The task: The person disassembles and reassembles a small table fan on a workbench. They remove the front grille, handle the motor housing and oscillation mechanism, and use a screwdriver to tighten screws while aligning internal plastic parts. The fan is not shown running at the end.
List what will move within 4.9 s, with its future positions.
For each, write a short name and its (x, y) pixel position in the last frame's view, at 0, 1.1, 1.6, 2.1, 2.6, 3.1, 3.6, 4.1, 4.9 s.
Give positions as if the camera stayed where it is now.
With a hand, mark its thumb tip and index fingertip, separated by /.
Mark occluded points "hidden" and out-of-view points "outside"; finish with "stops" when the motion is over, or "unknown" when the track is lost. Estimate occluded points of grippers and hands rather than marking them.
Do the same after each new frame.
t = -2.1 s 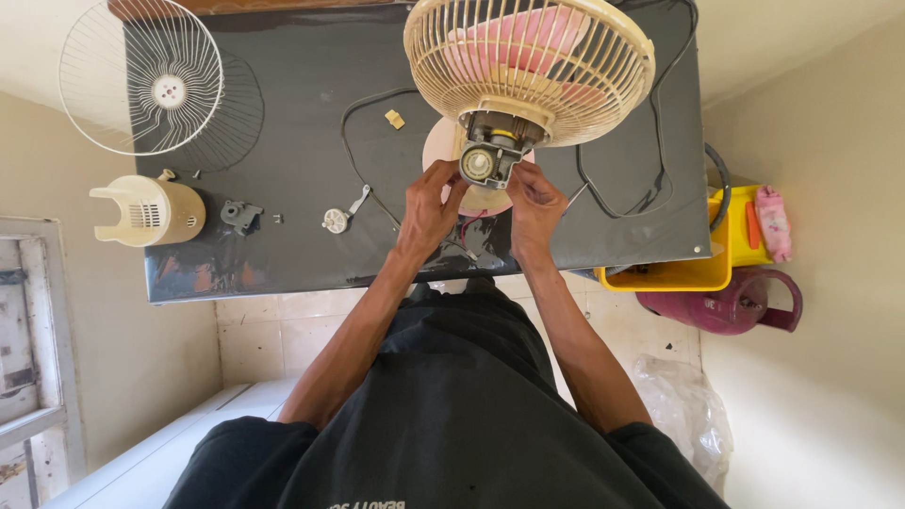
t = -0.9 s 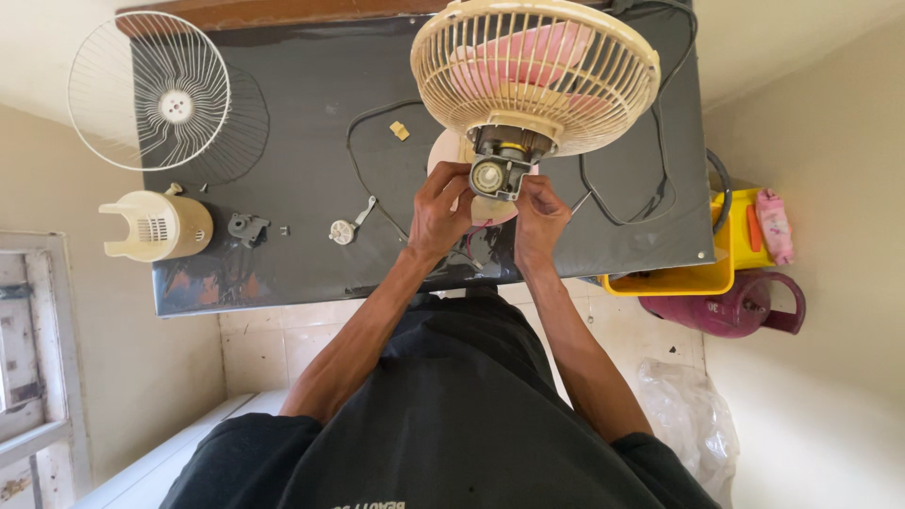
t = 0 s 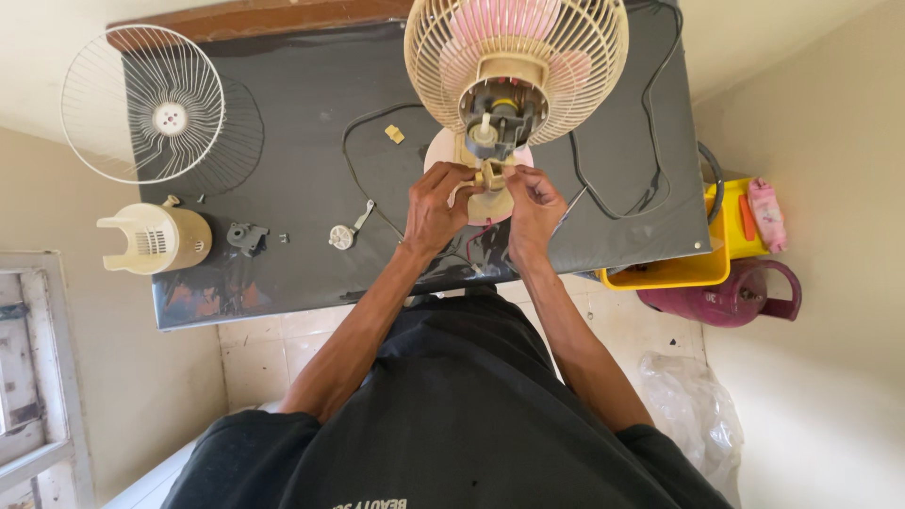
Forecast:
cream table fan with pink blades: (505, 96) (504, 91) (507, 90) (505, 91) (503, 89) (488, 93) (482, 86) (490, 96) (508, 119)
right hand: (511, 175)/(510, 176) (511, 172)/(509, 179) (514, 172)/(511, 182) (512, 172)/(509, 185) (512, 170)/(509, 184) (506, 190)/(511, 170) (499, 165)/(495, 161) (495, 166)/(477, 151) (505, 167)/(484, 164)

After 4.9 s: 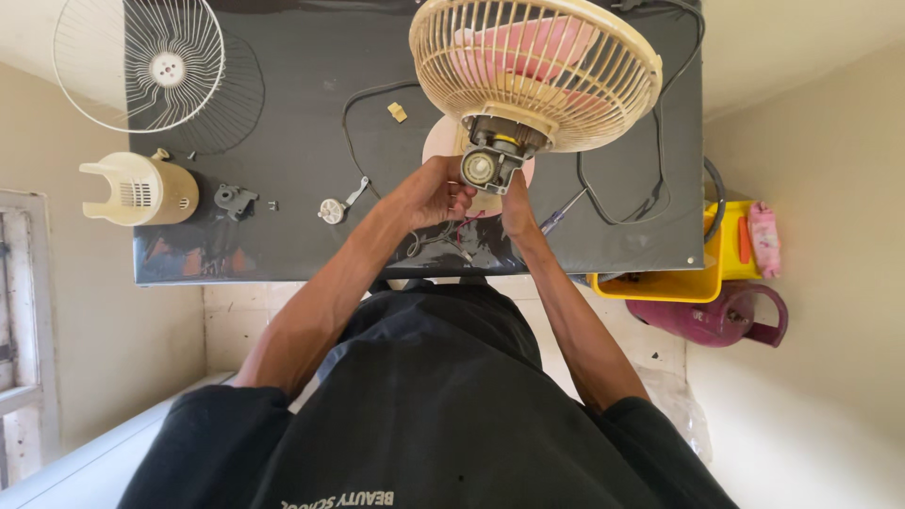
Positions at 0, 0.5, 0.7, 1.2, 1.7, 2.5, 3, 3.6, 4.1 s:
cream table fan with pink blades: (512, 116) (515, 116) (518, 116) (534, 101) (543, 88) (544, 89) (537, 81) (534, 86) (526, 78)
left hand: (465, 169)/(472, 179) (472, 172)/(471, 180) (473, 172)/(471, 178) (479, 181)/(477, 155) (479, 149)/(484, 153) (469, 171)/(476, 156) (479, 151)/(475, 173) (482, 168)/(483, 163) (481, 168)/(474, 155)
right hand: (504, 164)/(483, 159) (496, 171)/(484, 159) (495, 171)/(486, 162) (524, 169)/(506, 153) (520, 161)/(504, 151) (525, 160)/(498, 163) (512, 153)/(492, 154) (496, 156)/(486, 159) (506, 159)/(491, 151)

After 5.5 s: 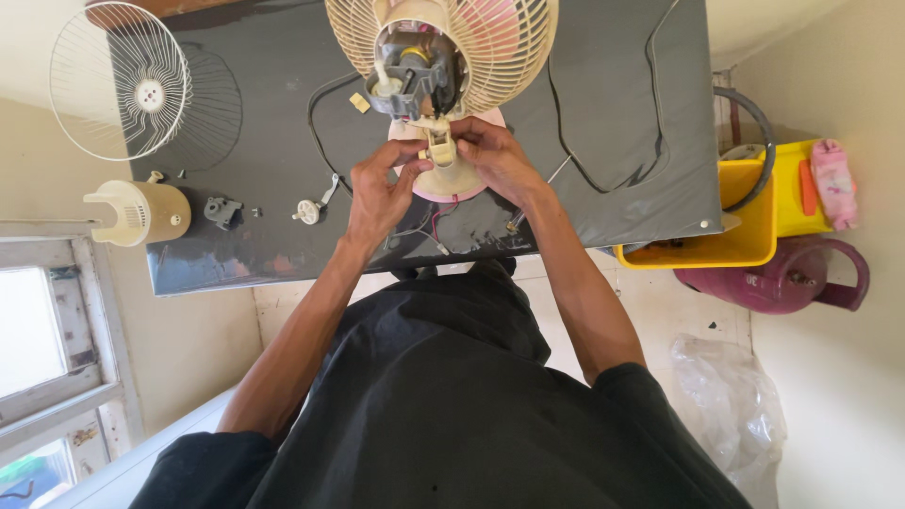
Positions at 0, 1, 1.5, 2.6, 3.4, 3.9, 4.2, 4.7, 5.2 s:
cream table fan with pink blades: (427, 57) (439, 55) (442, 72) (450, 71) (447, 57) (452, 60) (453, 61) (463, 66) (455, 63)
left hand: (426, 161)/(422, 145) (424, 152)/(419, 140) (412, 149)/(413, 147) (408, 153)/(416, 157) (401, 147)/(407, 142) (413, 142)/(420, 147) (414, 146)/(415, 149) (425, 132)/(424, 147) (419, 142)/(421, 153)
right hand: (463, 144)/(445, 132) (455, 150)/(444, 115) (452, 147)/(449, 109) (456, 151)/(454, 127) (454, 144)/(448, 114) (454, 143)/(449, 112) (455, 145)/(453, 112) (469, 145)/(467, 115) (456, 151)/(449, 117)

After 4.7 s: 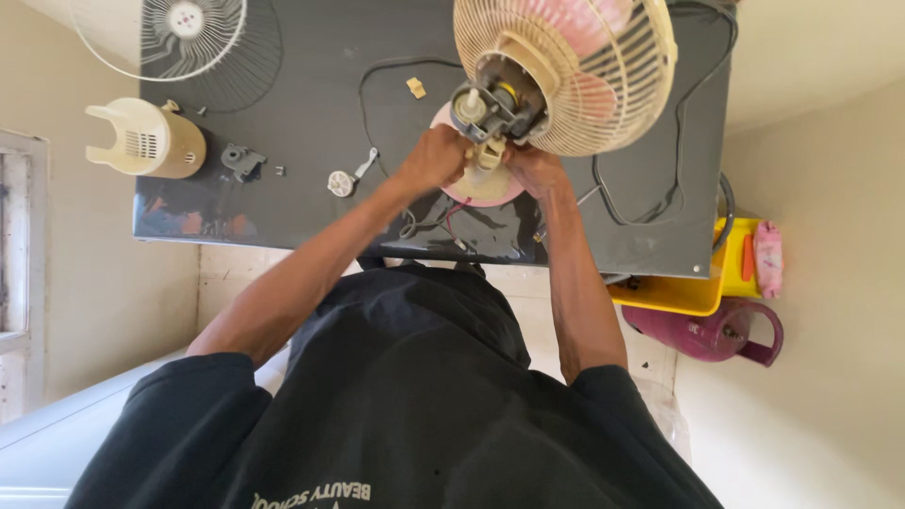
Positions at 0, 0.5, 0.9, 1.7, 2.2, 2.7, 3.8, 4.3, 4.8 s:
left hand: (477, 136)/(469, 150) (475, 144)/(469, 155) (474, 146)/(469, 153) (466, 158)/(465, 142) (473, 140)/(464, 146) (470, 160)/(476, 141) (470, 144)/(475, 136) (478, 134)/(470, 148) (478, 155)/(475, 140)

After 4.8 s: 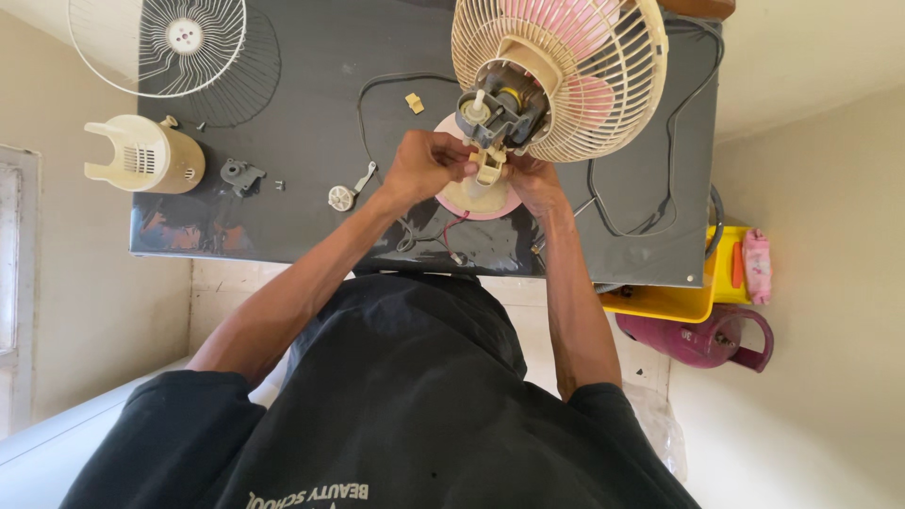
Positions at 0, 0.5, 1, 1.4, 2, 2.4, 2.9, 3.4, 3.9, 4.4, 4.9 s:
right hand: (496, 172)/(499, 137) (499, 168)/(499, 133) (494, 170)/(500, 132) (492, 173)/(497, 135) (494, 169)/(498, 130) (493, 167)/(498, 129) (494, 169)/(503, 126) (490, 167)/(494, 130) (493, 165)/(500, 125) (499, 166)/(493, 132) (532, 169)/(530, 128)

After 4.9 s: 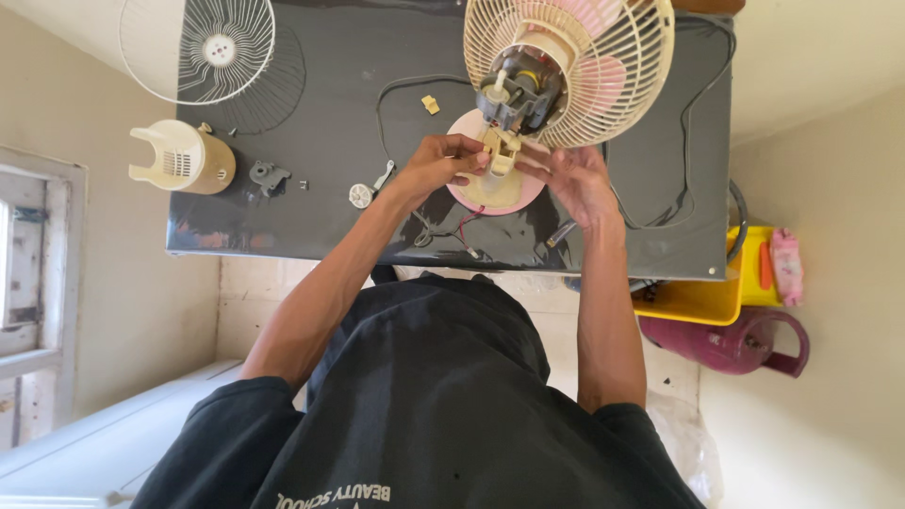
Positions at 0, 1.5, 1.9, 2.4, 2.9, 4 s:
cream table fan with pink blades: (537, 73) (530, 67) (529, 61) (554, 61) (578, 82) (533, 72)
left hand: (485, 155)/(485, 152) (489, 155)/(492, 136) (499, 173)/(486, 139) (512, 53)/outside (543, 94)/(496, 5) (486, 177)/(485, 128)
right hand: (550, 157)/(547, 119) (566, 137)/(559, 99) (620, 30)/outside (614, 48)/outside (653, 70)/(720, 3) (593, 55)/outside

